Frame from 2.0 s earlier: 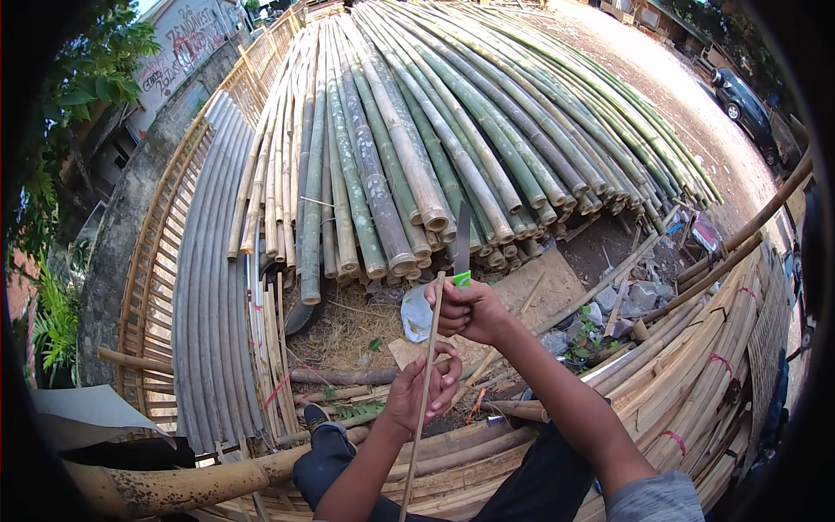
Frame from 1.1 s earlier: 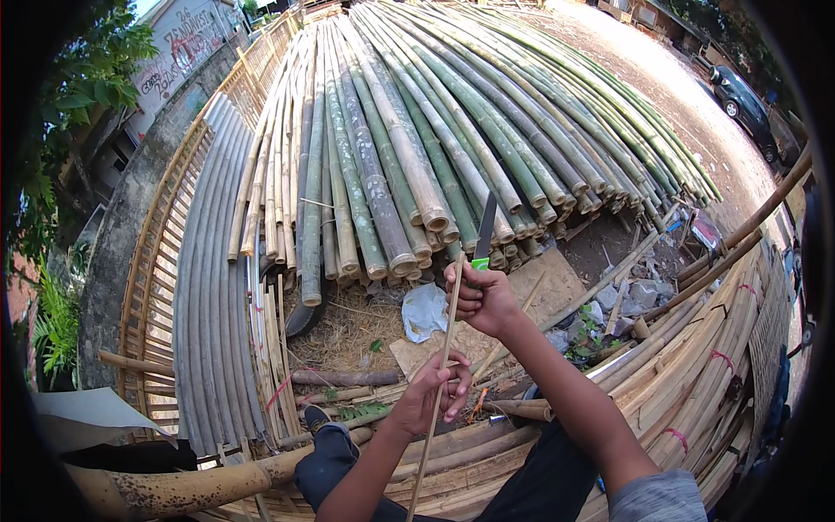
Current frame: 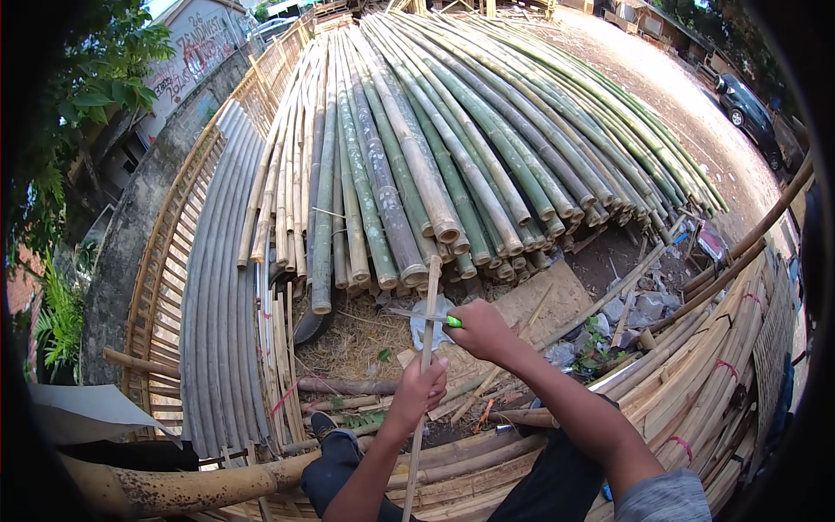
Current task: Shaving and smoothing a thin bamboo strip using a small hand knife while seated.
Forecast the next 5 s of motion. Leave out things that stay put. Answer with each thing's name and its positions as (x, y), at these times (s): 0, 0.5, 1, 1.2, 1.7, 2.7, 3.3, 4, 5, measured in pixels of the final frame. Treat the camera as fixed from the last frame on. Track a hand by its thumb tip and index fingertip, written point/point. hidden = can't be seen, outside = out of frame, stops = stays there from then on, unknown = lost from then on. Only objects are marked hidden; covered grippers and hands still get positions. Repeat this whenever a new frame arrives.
thin bamboo strip: (423, 389) (428, 400) (421, 408) (417, 410) (418, 410) (417, 409) (431, 415) stops
small green-handled knife: (437, 318) (436, 327) (439, 330) (436, 324) (431, 331) (431, 355) (438, 330) (425, 355) (458, 302)
left hand: (440, 358)/(435, 377) (456, 385)/(436, 393) (446, 393)/(428, 400) (443, 395)/(427, 401) (440, 393)/(429, 403) (449, 393)/(426, 395) (460, 402)/(440, 405) (461, 405)/(440, 406) (459, 396)/(438, 403)
right hand: (446, 326)/(455, 325) (450, 323)/(460, 326) (455, 319)/(463, 323) (455, 316)/(462, 320) (454, 317)/(462, 320) (446, 353)/(452, 347) (450, 329)/(458, 330) (449, 345)/(460, 341) (450, 324)/(459, 325)

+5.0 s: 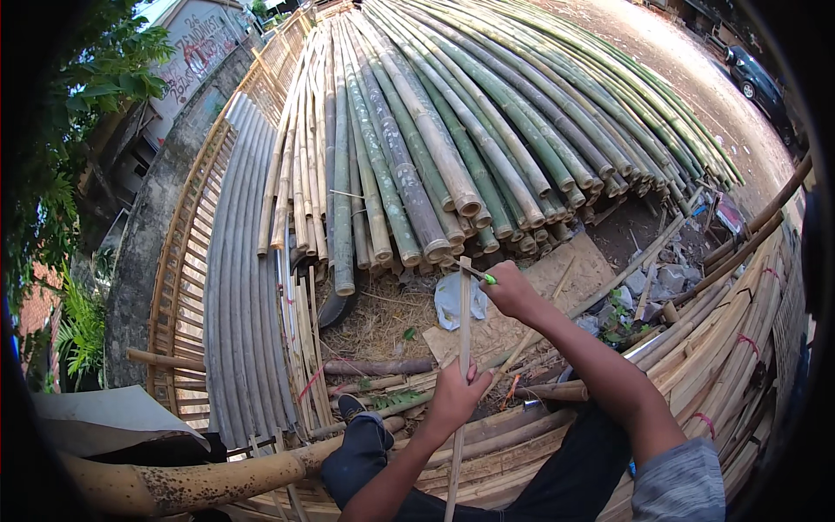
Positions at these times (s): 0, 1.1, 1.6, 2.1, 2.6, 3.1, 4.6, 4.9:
thin bamboo strip: (463, 389) (454, 388) (471, 391) (449, 386) (464, 392) (448, 384) (505, 427) (473, 403)
small green-handled knife: (481, 275) (450, 315) (491, 256) (454, 324) (493, 259) (451, 330) (545, 226) (502, 271)
left hand: (487, 371)/(466, 379) (479, 372)/(461, 372) (496, 383)/(479, 385) (479, 360)/(457, 364) (496, 380)/(472, 380) (475, 357)/(456, 361) (532, 388)/(520, 392) (496, 344)/(481, 354)
right hand: (475, 298)/(484, 299) (463, 313)/(469, 312) (495, 269)/(501, 273) (465, 320)/(471, 317) (493, 266)/(501, 271) (459, 331)/(465, 326) (532, 233)/(543, 244) (496, 277)/(507, 280)

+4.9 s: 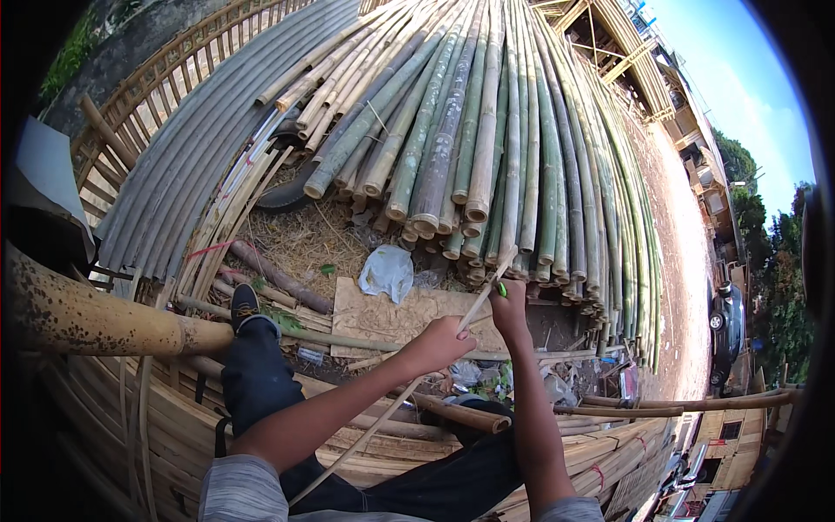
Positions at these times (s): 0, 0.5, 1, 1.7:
thin bamboo strip: (417, 380) (444, 411) (416, 362) (408, 350)
small green-handled knife: (501, 286) (516, 284) (475, 283) (437, 296)
left hand: (472, 342)/(453, 342) (483, 380)/(467, 381) (455, 294)/(461, 322) (444, 337)/(427, 337)
right hand: (493, 287)/(498, 296) (509, 282)/(513, 292) (474, 290)/(481, 295) (445, 300)/(450, 305)

